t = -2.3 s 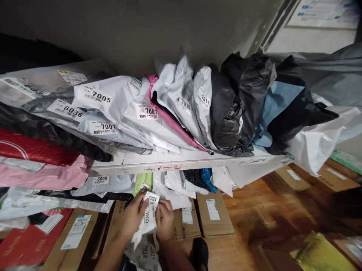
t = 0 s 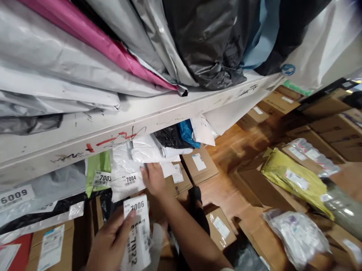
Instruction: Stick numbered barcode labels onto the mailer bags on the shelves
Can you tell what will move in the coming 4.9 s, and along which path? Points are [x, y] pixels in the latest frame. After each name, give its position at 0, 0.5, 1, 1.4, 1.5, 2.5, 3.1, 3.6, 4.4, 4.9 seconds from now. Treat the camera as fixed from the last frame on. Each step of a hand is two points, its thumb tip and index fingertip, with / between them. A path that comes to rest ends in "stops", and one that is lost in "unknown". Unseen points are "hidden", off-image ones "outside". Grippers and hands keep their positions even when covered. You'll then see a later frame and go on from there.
strip of barcode labels: [137, 235] [144, 218] [147, 221] [156, 219] [158, 205] [148, 200] [147, 183] [136, 210] [148, 190] [156, 179]
barcode label 7006: [136, 206] [138, 193] [142, 197] [154, 193] [155, 182] [144, 175] [136, 163] [127, 171] hidden hidden
barcode label 7007: hidden hidden hidden hidden hidden hidden hidden [132, 187] [145, 163] [147, 153]
small white mailer bag: [145, 149] [161, 141] [155, 144] [165, 138] [166, 138] [152, 151] [152, 151] [150, 151] [162, 143] [160, 142]
left hand: [132, 213]/[136, 209] [137, 196]/[138, 186] [141, 200]/[143, 192] [153, 194]/[155, 193] [155, 185]/[158, 187] [145, 177]/[149, 179] [134, 162]/[139, 166] [130, 190]/[135, 195] [142, 167]/[145, 166] [144, 156]/[146, 161]
right hand: [144, 166]/[144, 164] [159, 154]/[161, 154] [151, 155]/[155, 156] [163, 146]/[163, 152] [163, 146]/[163, 152] [151, 164]/[149, 164] [138, 159]/[143, 165] [134, 159]/[138, 158] [164, 142]/[154, 143] [148, 151]/[149, 151]

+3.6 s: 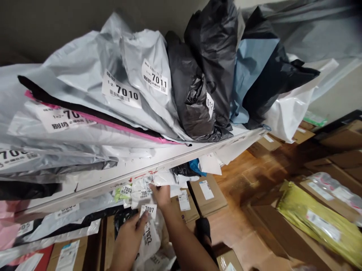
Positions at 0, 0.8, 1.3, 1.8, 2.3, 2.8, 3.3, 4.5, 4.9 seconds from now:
strip of barcode labels: [149, 232] [160, 215] [166, 205] [160, 214] [155, 228] [170, 224] [169, 228] hidden [158, 216]
barcode label 7007: [149, 210] [160, 191] [161, 181] [154, 187] [152, 188] [152, 188] [152, 188] hidden hidden
barcode label 7008: hidden hidden hidden hidden [156, 202] [173, 195] [170, 203] [160, 176] [160, 180]
barcode label 7009: hidden hidden hidden hidden [158, 217] [174, 210] hidden hidden [158, 192]
small white mailer bag: [163, 178] [173, 173] [172, 173] [166, 177] [157, 181] stops
left hand: [147, 213]/[149, 217] [157, 193]/[158, 192] [158, 182]/[159, 187] [157, 193]/[157, 195] [156, 217]/[154, 210] [173, 210]/[171, 202] [166, 206]/[167, 212] unknown
right hand: [150, 184]/[153, 183] [174, 172]/[166, 171] [161, 178]/[161, 178] [157, 179]/[155, 175] [165, 189]/[161, 183] [169, 196]/[171, 188] [171, 203]/[171, 198] [159, 177]/[162, 173] [171, 184]/[165, 180]

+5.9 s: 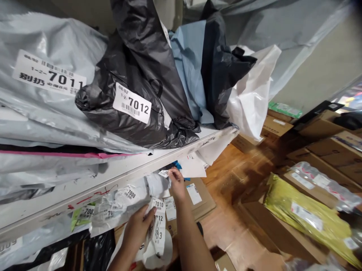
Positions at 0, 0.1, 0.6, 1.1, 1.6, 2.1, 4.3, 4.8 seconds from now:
strip of barcode labels: [158, 227] [159, 228] [154, 226] [152, 226] [159, 225] [154, 222] hidden [189, 188]
barcode label 7009: [165, 174] [164, 177] [157, 185] [156, 185] [156, 185] hidden hidden hidden
barcode label 7010: [158, 204] [163, 202] [156, 205] [152, 203] [158, 201] [157, 172] stops
barcode label 7012: [159, 218] [162, 215] [155, 218] [154, 217] [162, 215] [156, 194] hidden [186, 183]
left hand: [156, 206]/[157, 206] [157, 205]/[160, 204] [152, 208]/[154, 208] [148, 208]/[151, 208] [159, 204]/[160, 203] [154, 209]/[151, 218] unknown
right hand: [166, 173]/[165, 175] [166, 174]/[165, 176] [156, 184]/[159, 177] [170, 182]/[171, 182] [162, 199]/[163, 198] [155, 170]/[155, 167] [194, 163]/[199, 171] [191, 183]/[189, 181]

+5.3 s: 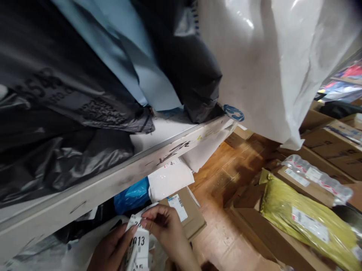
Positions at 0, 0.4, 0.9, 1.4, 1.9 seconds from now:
strip of barcode labels: [138, 247] outside outside outside outside
barcode label 7012: [136, 222] [129, 230] [119, 233] [134, 196] [133, 193]
left hand: [139, 227]/[138, 236] [121, 237]/[132, 241] [118, 240]/[127, 237] outside/[112, 269] outside/[110, 257]
right hand: [138, 223]/[141, 220] [129, 220]/[131, 219] [126, 222]/[124, 228] [134, 191]/[134, 178] [141, 192]/[134, 192]

